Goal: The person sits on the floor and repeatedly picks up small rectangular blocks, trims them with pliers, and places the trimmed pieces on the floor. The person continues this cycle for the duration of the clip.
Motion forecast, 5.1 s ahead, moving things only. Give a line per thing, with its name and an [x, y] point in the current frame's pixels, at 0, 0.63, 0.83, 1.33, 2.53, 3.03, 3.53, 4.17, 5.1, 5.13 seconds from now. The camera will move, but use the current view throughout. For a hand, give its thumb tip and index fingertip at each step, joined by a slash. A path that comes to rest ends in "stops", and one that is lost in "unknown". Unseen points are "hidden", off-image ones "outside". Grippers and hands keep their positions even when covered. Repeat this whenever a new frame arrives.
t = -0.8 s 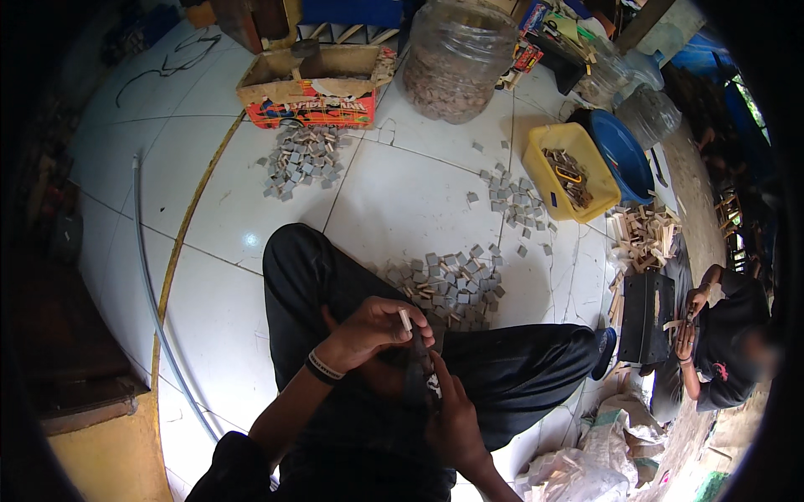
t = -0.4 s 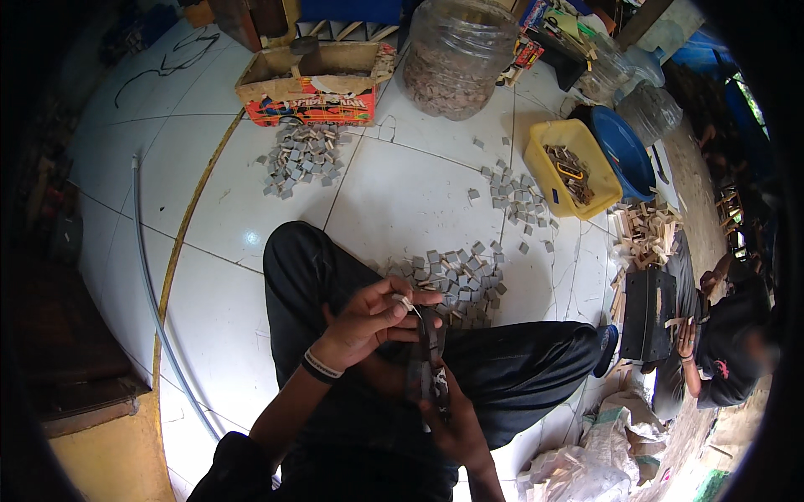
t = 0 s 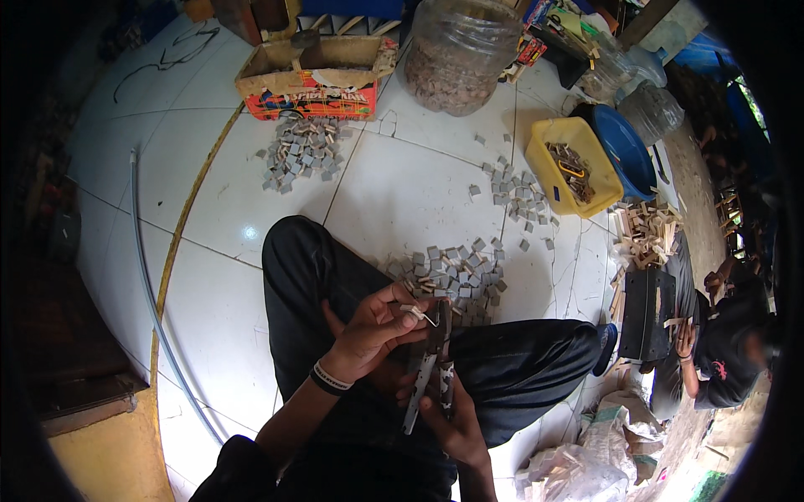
metal pliers with worn handles: [437, 350] [436, 350] [438, 358] [466, 359] [485, 360] [474, 359] [459, 358] [459, 362] [468, 354] [469, 354]
small grey-faced block with wire pin: [412, 312] [411, 315] [418, 323] [440, 326] hidden hidden hidden hidden hidden hidden
left hand: [413, 315]/[409, 309] [411, 318]/[404, 310] [421, 327]/[414, 318] [443, 329]/[443, 320] [437, 279]/[439, 277] [428, 302]/[430, 297] [443, 309]/[448, 296] [446, 318]/[449, 304] [442, 310]/[443, 294] [441, 309]/[442, 294]
right hand: [422, 396]/[418, 372] [420, 397]/[407, 387] [407, 391]/[397, 405] [448, 387]/[440, 398] [468, 387]/[460, 371] [458, 388]/[452, 372] [445, 392]/[450, 371] [443, 400]/[459, 359] [455, 392]/[483, 344] [455, 393]/[483, 345]

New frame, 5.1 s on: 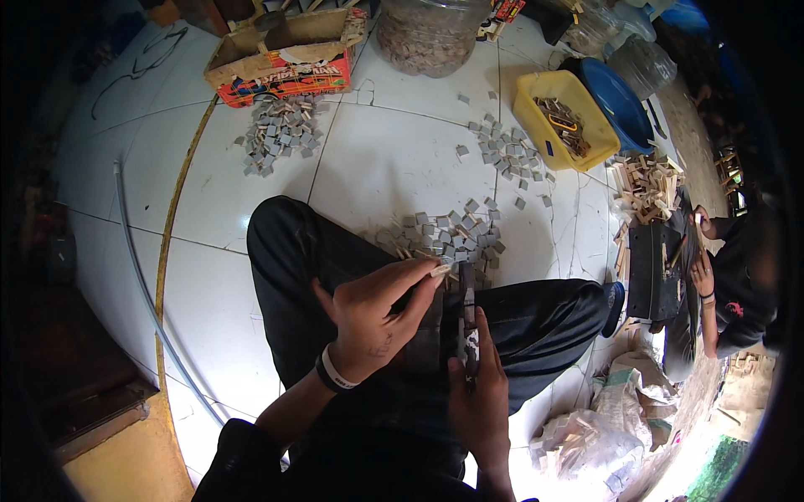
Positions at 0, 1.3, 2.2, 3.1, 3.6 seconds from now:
metal pliers with worn handles: [467, 323] [461, 329] [442, 353] [448, 336] [450, 333]
small grey-faced block with wire pin: [441, 270] [419, 267] [415, 307] [424, 294] [424, 297]
left hand: [431, 276]/[429, 260] [416, 270]/[416, 260] [421, 319]/[438, 304] [423, 296]/[432, 281] [421, 298]/[430, 286]
right hand: [456, 365]/[481, 312] [450, 364]/[469, 316] [436, 377]/[443, 336] [433, 383]/[425, 353] [436, 380]/[423, 359]

